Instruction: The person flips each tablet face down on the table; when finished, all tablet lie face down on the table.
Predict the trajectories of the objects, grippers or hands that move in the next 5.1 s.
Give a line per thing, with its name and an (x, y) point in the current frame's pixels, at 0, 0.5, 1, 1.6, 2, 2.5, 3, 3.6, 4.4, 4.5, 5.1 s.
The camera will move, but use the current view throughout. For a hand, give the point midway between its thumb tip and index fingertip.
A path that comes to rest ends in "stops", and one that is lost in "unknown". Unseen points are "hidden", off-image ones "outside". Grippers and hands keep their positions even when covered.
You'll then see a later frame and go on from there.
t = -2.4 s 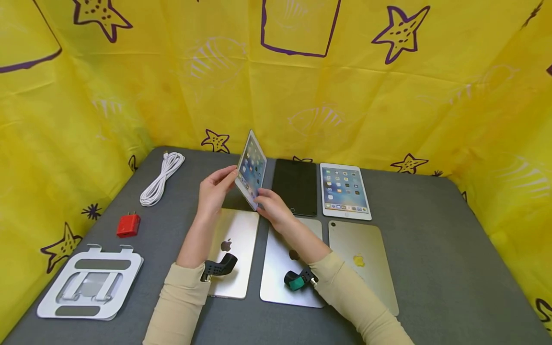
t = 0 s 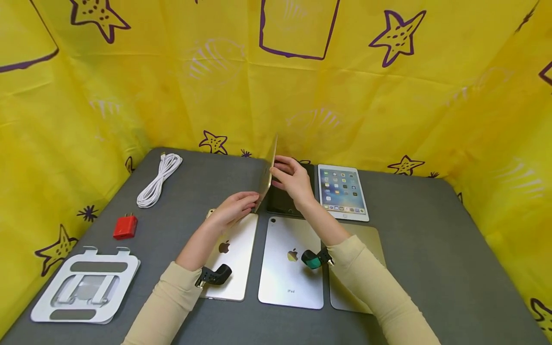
gold tablet with white bezel: (267, 174) (271, 175) (264, 178) (252, 180) (245, 181) stops
left hand: (254, 196) (252, 198) (243, 197) (229, 193) (221, 192) (220, 192) (223, 193) (252, 195) (267, 200) stops
right hand: (269, 163) (279, 169) (279, 177) (269, 190) (263, 191) (259, 193) (260, 193) (295, 183) (312, 199) stops

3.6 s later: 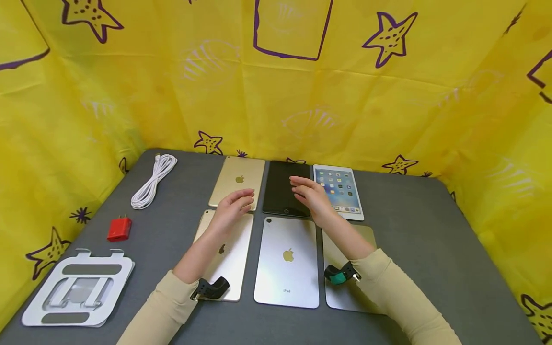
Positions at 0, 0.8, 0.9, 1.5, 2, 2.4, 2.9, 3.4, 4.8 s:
dark gray tablet with black bezel: (287, 188) (287, 188) (288, 188) (287, 188) (284, 184) (281, 178) (280, 175) (284, 173) (289, 173)
left hand: (247, 195) (262, 200) (261, 200) (261, 199) (261, 192) (264, 184) (268, 177) (275, 176) (283, 182)
right hand: (290, 183) (308, 199) (307, 201) (307, 202) (299, 202) (289, 201) (280, 199) (282, 198) (285, 167)

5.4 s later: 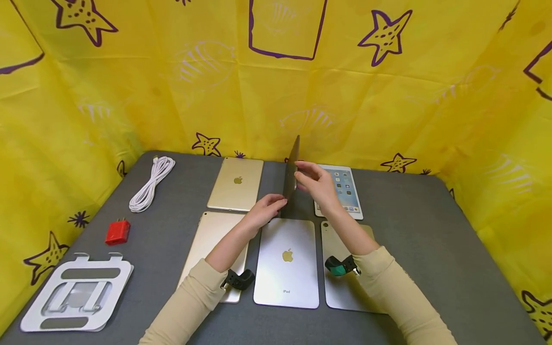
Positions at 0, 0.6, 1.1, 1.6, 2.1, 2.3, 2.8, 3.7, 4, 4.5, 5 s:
dark gray tablet with black bezel: (292, 173) (295, 176) (297, 177) (295, 181) (289, 185) stops
left hand: (282, 200) (283, 203) (282, 204) (278, 204) (274, 204) (273, 204) (272, 205) (271, 206) (276, 208) (305, 207) (318, 210)
right hand: (293, 168) (303, 170) (309, 174) (312, 180) (310, 191) (309, 194) (308, 196) (303, 200) (304, 200) (335, 197) (360, 207)

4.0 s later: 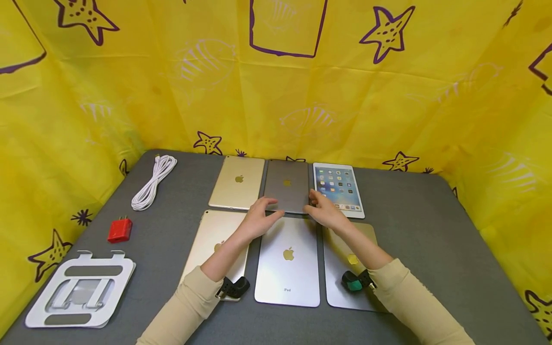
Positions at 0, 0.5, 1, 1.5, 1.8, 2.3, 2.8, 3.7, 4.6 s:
gold tablet with white bezel: (338, 190) (338, 190) (338, 190) (338, 190) (338, 189) (338, 189) (334, 188) (326, 177) (326, 176)
left hand: (277, 207) (306, 206) (319, 209) (318, 208) (317, 208) (316, 208) (316, 204) (316, 184) (326, 177)
right hand: (306, 198) (336, 195) (361, 206) (360, 208) (359, 208) (360, 207) (355, 208) (332, 204) (325, 203)

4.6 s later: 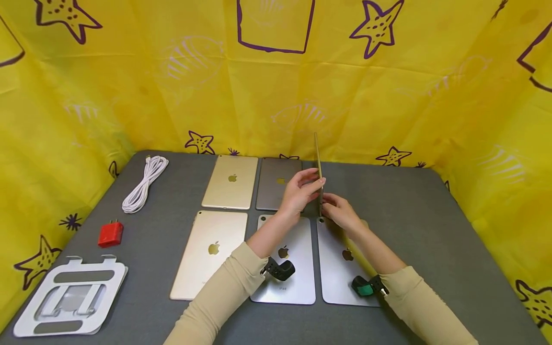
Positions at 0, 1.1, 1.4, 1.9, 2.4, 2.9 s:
gold tablet with white bezel: (319, 173) (323, 173) (324, 173) (325, 173) (327, 175) (336, 178)
left hand: (319, 175) (322, 176) (322, 178) (323, 190) (320, 200) (320, 202)
right hand: (319, 200) (323, 164) (321, 165) (328, 165) (335, 165) (352, 173)

